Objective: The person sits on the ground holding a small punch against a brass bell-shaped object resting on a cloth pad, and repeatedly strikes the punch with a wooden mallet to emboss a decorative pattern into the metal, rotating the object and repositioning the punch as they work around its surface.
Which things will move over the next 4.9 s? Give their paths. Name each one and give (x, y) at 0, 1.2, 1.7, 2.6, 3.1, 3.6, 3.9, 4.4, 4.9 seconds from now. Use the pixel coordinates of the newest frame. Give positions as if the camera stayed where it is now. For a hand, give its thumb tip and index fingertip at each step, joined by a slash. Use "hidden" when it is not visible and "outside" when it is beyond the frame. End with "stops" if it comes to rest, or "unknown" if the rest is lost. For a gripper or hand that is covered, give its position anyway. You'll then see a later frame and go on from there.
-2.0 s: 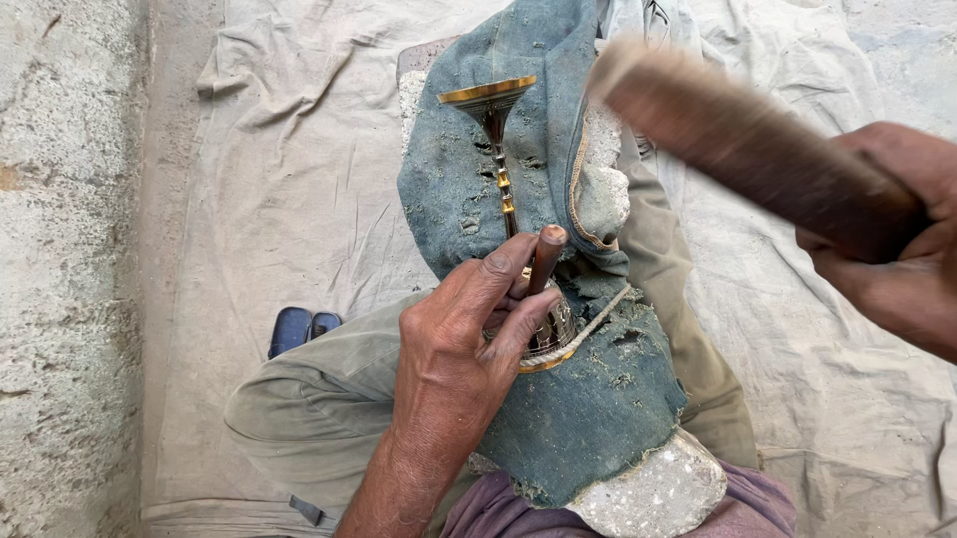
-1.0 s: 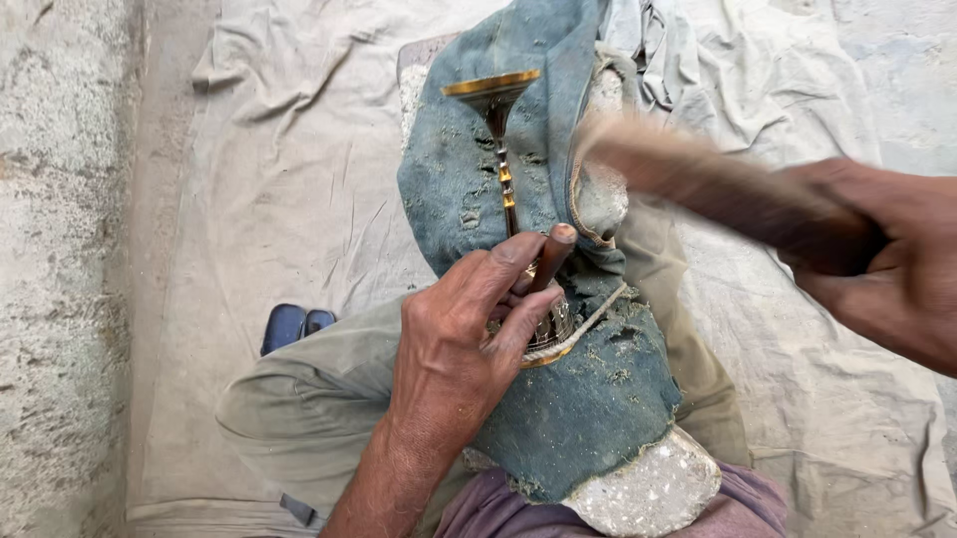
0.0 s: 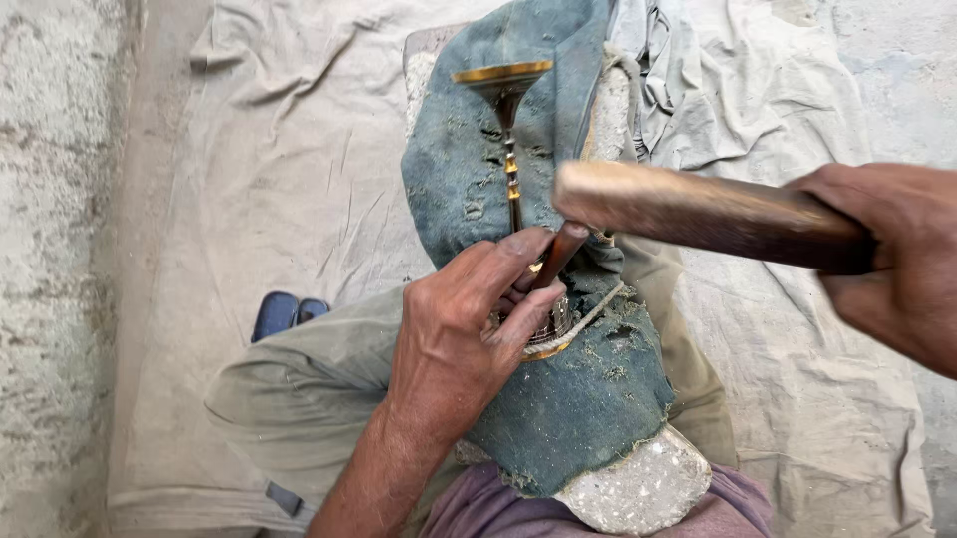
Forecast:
wooden mallet stick: (715, 217) (922, 108) (848, 114) (859, 154) (824, 112) (739, 203) (858, 127) (757, 224) (627, 264)
small metal punch: (556, 259) (561, 251) (563, 258) (552, 265) (559, 244) (564, 247) (568, 249) (513, 295) (499, 332)
left hand: (558, 294)/(547, 227) (559, 290)/(548, 217) (560, 295)/(552, 227) (561, 294)/(543, 231) (566, 284)/(551, 215) (564, 287)/(552, 215) (566, 290)/(556, 217) (530, 321)/(500, 262) (491, 356)/(488, 319)
right hand: (817, 253)/(778, 217) (813, 235)/(827, 183) (808, 216)/(819, 165) (828, 250)/(847, 213) (820, 236)/(833, 199) (819, 257)/(798, 213) (797, 245)/(799, 206) (759, 328)/(773, 292) (597, 344)/(598, 306)

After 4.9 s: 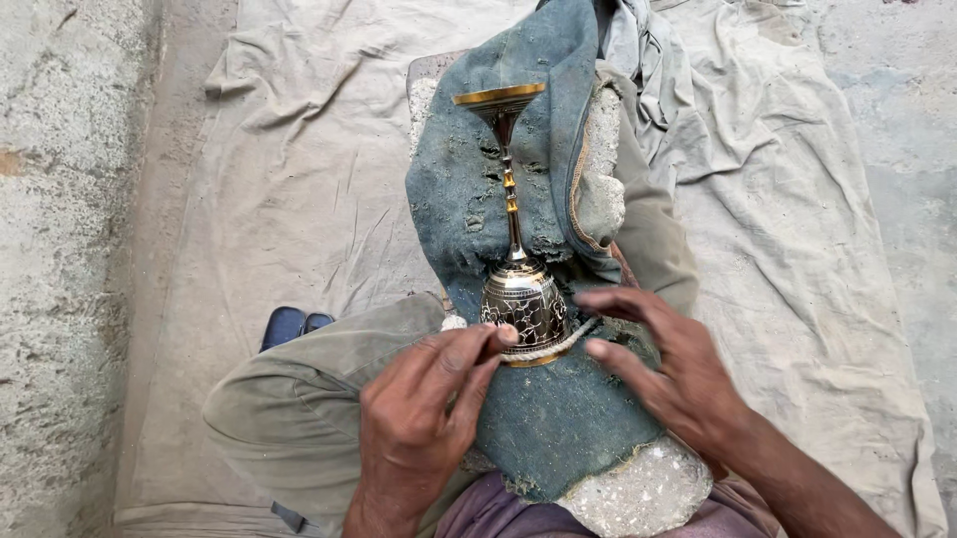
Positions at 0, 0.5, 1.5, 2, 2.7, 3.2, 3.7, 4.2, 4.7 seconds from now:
wooden mallet stick: (625, 273) (686, 274) (864, 276) (669, 154) (781, 167) (822, 180) (639, 194) (516, 239) (533, 249)
small metal punch: (499, 339) (518, 348) (490, 235) (493, 242) (496, 270) (511, 254) (488, 286) (559, 384) (539, 394)
engraved brass goblet: (514, 233) (520, 236) (508, 230) (508, 230) (508, 230) (508, 230) (508, 230) (508, 278) (513, 280)
left hand: (492, 363)/(489, 326) (493, 372)/(499, 328) (509, 271)/(492, 207) (516, 275)/(487, 211) (524, 296)/(500, 240) (533, 289)/(512, 227) (506, 311)/(488, 253) (534, 409)/(541, 360) (502, 402)/(518, 362)
right hand: (597, 352)/(598, 315) (531, 346)/(570, 267) (782, 326)/(819, 223) (787, 150)/(735, 58) (738, 316)/(746, 249) (749, 275)/(761, 214) (648, 336)/(635, 274) (527, 339)/(516, 263) (528, 354)/(508, 260)

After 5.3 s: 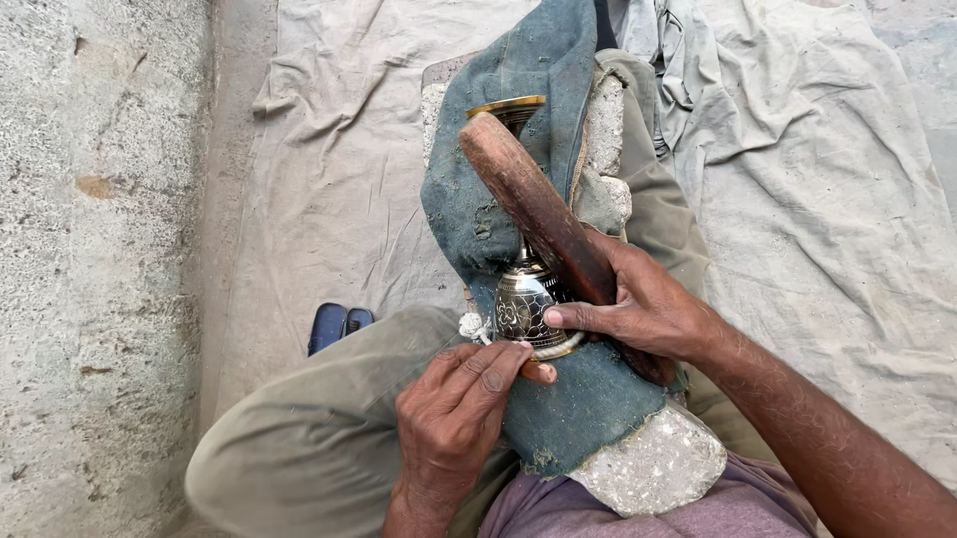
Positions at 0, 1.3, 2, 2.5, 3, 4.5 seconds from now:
wooden mallet stick: (556, 236) (790, 190) (709, 165) (741, 97) (740, 167) (793, 81)
small metal punch: (532, 371) (521, 252) (537, 229) (535, 228) (540, 230) (546, 238)
engraved brass goblet: (525, 259) (514, 197) stops
left hand: (510, 373)/(520, 341) (540, 282)/(515, 219) (552, 275)/(534, 203) (549, 274)/(539, 200) (552, 276)/(541, 200) (557, 278)/(541, 207)
right hand: (554, 316)/(545, 235) (748, 314)/(768, 251) (769, 235)/(762, 148) (802, 205)/(803, 152) (832, 205)/(839, 167) (792, 249)/(812, 197)

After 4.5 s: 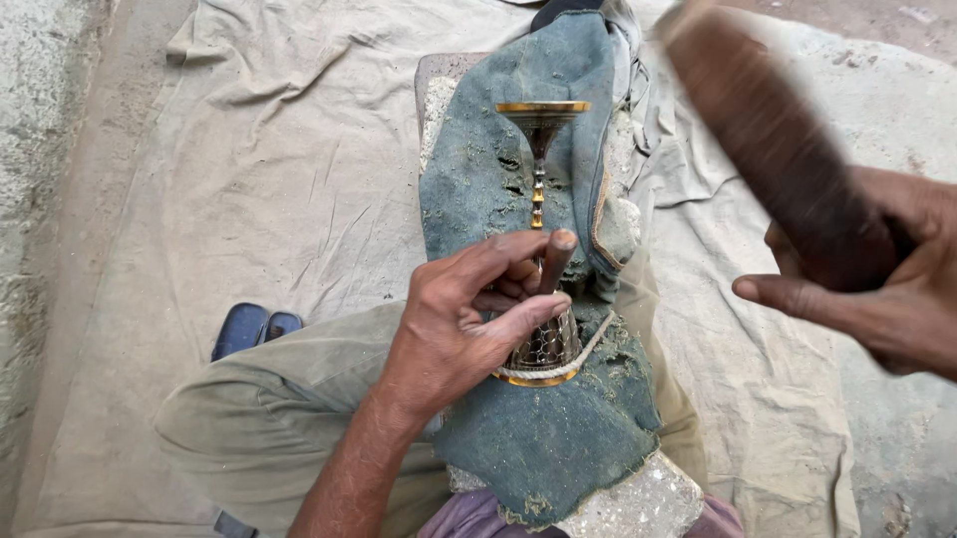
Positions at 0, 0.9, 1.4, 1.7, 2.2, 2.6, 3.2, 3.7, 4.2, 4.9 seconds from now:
wooden mallet stick: (778, 149) (664, 234) (665, 203) (660, 218) (664, 197) (693, 187) (675, 204) (683, 200) (686, 169) (685, 175)
left hand: (559, 310)/(554, 232) (547, 297)/(529, 226) (554, 297)/(536, 226) stops
right hand: (758, 301)/(779, 256) (748, 277)/(706, 208) (733, 271)/(704, 183) (735, 273)/(700, 196) (730, 272)/(706, 176) (744, 262)/(733, 172) (737, 271)/(714, 183) stops

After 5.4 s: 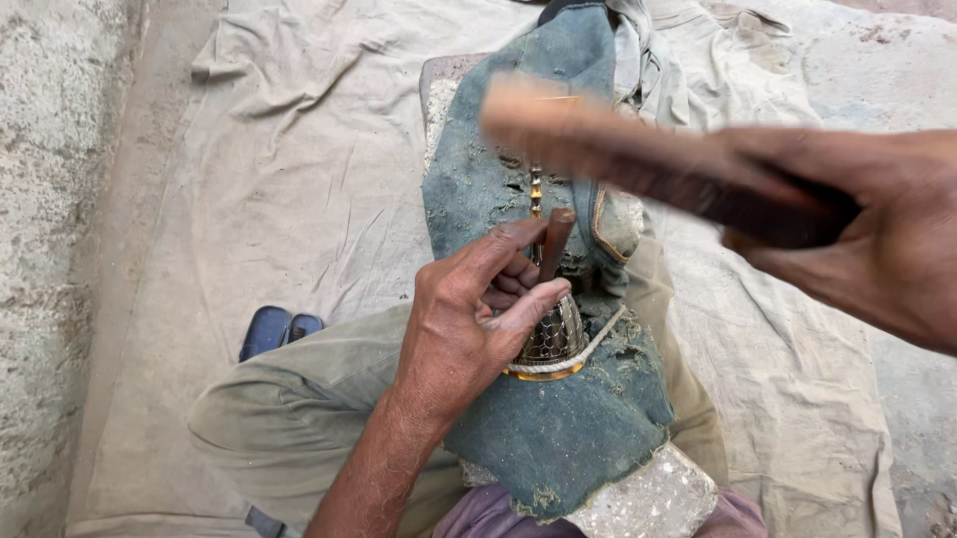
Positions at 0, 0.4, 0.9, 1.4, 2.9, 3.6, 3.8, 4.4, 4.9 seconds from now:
wooden mallet stick: (670, 164) (656, 197) (688, 209) (760, 324) (551, 213) (727, 120) (696, 205) (720, 275) (903, 273)
small metal punch: (553, 248) (551, 255) (541, 277) (521, 330) (525, 312) (538, 309) (541, 309) (552, 323) (506, 306)
left hand: (561, 293)/(545, 225) (565, 295)/(549, 217) (552, 303)/(539, 247) (543, 349)/(523, 309) (550, 334)/(520, 288) (554, 332)/(529, 286) (556, 332)/(534, 285) (560, 338)/(550, 298) (537, 329)/(501, 277)
right hand: (735, 245)/(709, 163) (727, 239)/(695, 166) (748, 284)/(750, 192) (675, 360)/(688, 346) (735, 271)/(681, 181) (776, 271)/(764, 214) (797, 286)/(777, 218) (827, 314)/(814, 266) (790, 313)/(825, 202)

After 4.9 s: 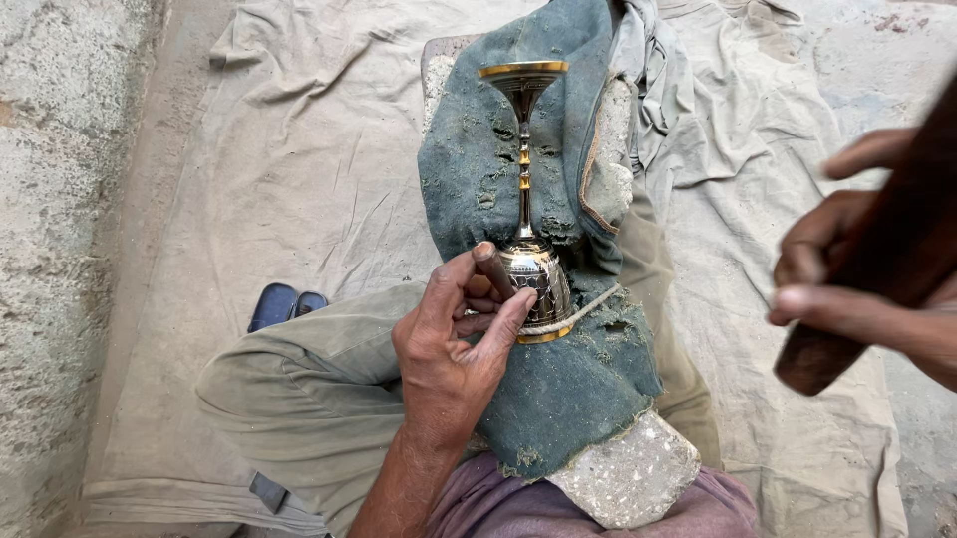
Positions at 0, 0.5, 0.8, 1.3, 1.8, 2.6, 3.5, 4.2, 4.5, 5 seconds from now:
wooden mallet stick: (894, 247) (706, 241) (704, 190) (690, 209) (733, 192) (764, 259) (855, 243) (820, 290) (846, 291) (840, 357)
small metal punch: (498, 275) (514, 288) (511, 275) (517, 274) (527, 276) (543, 287) (565, 287) (567, 292) (565, 296) (425, 226)
left hand: (528, 299)/(493, 246) (541, 304)/(500, 257) (541, 300)/(505, 252) (540, 298)/(513, 248) (547, 306)/(523, 249) (553, 313)/(542, 251) (557, 323)/(560, 266) (557, 321)/(569, 274) (554, 322)/(572, 270) (456, 248)/(425, 195)
right hand: (781, 288)/(818, 177) (795, 251)/(760, 174) (793, 234)/(789, 169) (783, 262)/(762, 172) (811, 268)/(785, 190) (821, 298)/(842, 256) (840, 317)/(835, 244) (842, 342)/(840, 267) (845, 347)/(852, 286) (678, 363)/(720, 331)

